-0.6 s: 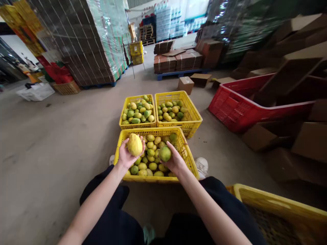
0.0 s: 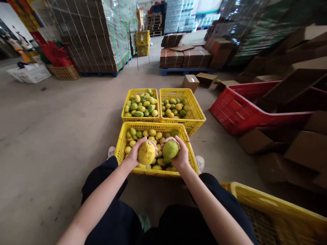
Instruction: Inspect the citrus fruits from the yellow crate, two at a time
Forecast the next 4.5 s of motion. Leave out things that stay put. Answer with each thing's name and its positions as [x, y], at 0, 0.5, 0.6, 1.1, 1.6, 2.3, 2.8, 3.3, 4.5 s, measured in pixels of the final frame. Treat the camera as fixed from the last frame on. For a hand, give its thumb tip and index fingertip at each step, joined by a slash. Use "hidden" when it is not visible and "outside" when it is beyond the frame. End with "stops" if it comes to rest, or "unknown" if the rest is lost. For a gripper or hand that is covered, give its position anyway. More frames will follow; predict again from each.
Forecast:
oblong green citrus fruit: [171, 150] [167, 146] [165, 145] [161, 141] [163, 144] [167, 151] [169, 148] hidden [144, 142]
large ridged yellow citrus fruit: [147, 152] [145, 152] [144, 149] [139, 141] [137, 141] [139, 144] [140, 146] [148, 148] [158, 143]
left hand: [147, 136]/[152, 144] [145, 135]/[151, 144] [142, 132]/[149, 141] [134, 131]/[140, 133] [130, 129]/[139, 129] [133, 131]/[142, 129] [136, 133]/[144, 133] [144, 139]/[150, 137] [143, 133]/[146, 131]
right hand: [174, 135]/[168, 142] [173, 134]/[164, 137] [171, 136]/[162, 135] [164, 136]/[159, 137] [165, 137]/[160, 137] [170, 143]/[164, 141] [177, 139]/[166, 137] [141, 158]/[150, 135] [155, 146]/[155, 137]

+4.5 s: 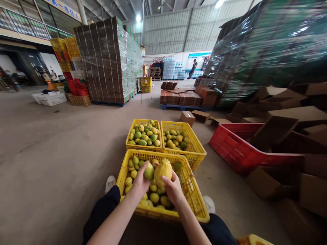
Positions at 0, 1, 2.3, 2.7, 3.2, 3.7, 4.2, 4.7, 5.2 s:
oblong green citrus fruit: [149, 171] [144, 176] hidden [151, 175] [145, 171] [145, 170] stops
large ridged yellow citrus fruit: [163, 173] [163, 185] [162, 179] [163, 179] [164, 177] [171, 180] [168, 177] stops
left hand: [148, 162]/[150, 160] [146, 163]/[147, 168] unknown
right hand: [161, 176]/[160, 167] [164, 170]/[159, 173] [159, 172]/[162, 169] [162, 169]/[163, 172] [167, 166]/[161, 168] [170, 170]/[165, 172] [170, 170]/[164, 170] [172, 168]/[165, 169] [171, 169]/[163, 172]

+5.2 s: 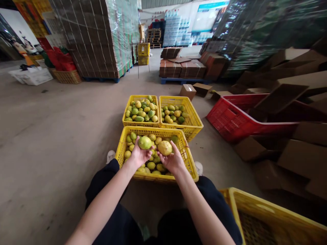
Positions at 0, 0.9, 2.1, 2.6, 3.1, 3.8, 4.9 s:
oblong green citrus fruit: [145, 143] [147, 140] [150, 140] [146, 147] [146, 147] [144, 146] [141, 146]
large ridged yellow citrus fruit: [165, 148] [169, 146] [167, 145] [159, 153] [155, 154] [164, 153] [167, 151]
left hand: [139, 137]/[152, 142] [154, 145]/[145, 133] [147, 136]/[147, 134] [151, 143]/[143, 135] unknown
right hand: [169, 142]/[160, 145] [162, 146]/[172, 138] [168, 143]/[168, 137] [154, 149]/[158, 146] [154, 146]/[155, 148] [167, 144]/[164, 146] [167, 146]/[162, 145]

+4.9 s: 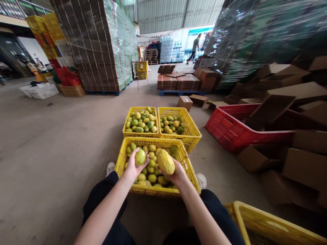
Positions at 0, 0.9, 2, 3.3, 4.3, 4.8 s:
large ridged yellow citrus fruit: [166, 162] [166, 159] [165, 159] [200, 167] [176, 142] hidden
left hand: [140, 149]/[142, 150] [137, 148]/[148, 150] [138, 146]/[144, 146] [146, 118]/[144, 115] [137, 174]/[136, 172] [137, 172]/[136, 170]
right hand: [166, 157]/[161, 156] [170, 153]/[164, 152] [169, 151]/[161, 149] [201, 160]/[196, 154] [181, 133]/[174, 136] [173, 164]/[173, 165]

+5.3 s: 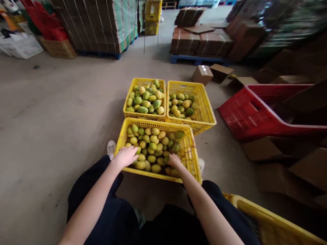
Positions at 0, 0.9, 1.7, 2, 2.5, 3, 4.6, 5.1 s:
glossy green citrus fruit: [137, 150] [145, 146] [120, 138] [120, 140] [123, 138] [141, 142] [154, 150] [143, 153]
plump pale yellow citrus fruit: hidden hidden hidden hidden [144, 151] [179, 151] [173, 152] [173, 159]
left hand: [137, 155]/[138, 152] [153, 157]/[148, 139] [114, 130]/[122, 131] [114, 131]/[122, 134] [117, 129]/[125, 131] [137, 132]/[144, 136] [150, 145]/[153, 137] [142, 142]/[146, 142]
right hand: [164, 152]/[164, 150] [160, 144]/[157, 146] [137, 159]/[140, 155] [139, 161]/[141, 158] [142, 154]/[146, 151] [186, 154]/[176, 151] [174, 152]/[172, 140] [180, 148]/[166, 147]

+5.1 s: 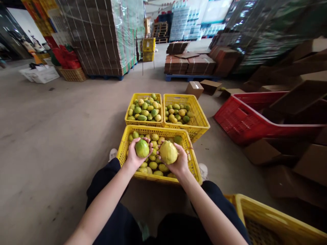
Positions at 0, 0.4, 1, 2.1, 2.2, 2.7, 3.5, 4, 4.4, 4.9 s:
glossy green citrus fruit: [142, 148] [144, 151] [146, 155] [145, 155] [145, 155] [143, 158] [140, 158] [139, 158] [140, 148] [143, 143]
plump pale yellow citrus fruit: [168, 152] [168, 155] [167, 157] [167, 158] [168, 158] [169, 161] [170, 162] [169, 158] [170, 149] [171, 148]
left hand: [141, 138]/[144, 139] [146, 139]/[148, 144] [149, 142]/[151, 148] [149, 142]/[151, 149] [149, 143]/[151, 150] [147, 144]/[146, 154] [142, 141]/[141, 154] [140, 139]/[140, 154] [138, 139]/[142, 140] [137, 138]/[147, 137]
right hand: [173, 142]/[162, 143] [170, 142]/[162, 146] [168, 146]/[162, 147] [168, 146]/[161, 147] [168, 146]/[161, 148] [170, 149]/[162, 152] [171, 149]/[163, 153] [171, 146]/[163, 148] [179, 151]/[170, 139] [177, 144]/[168, 142]

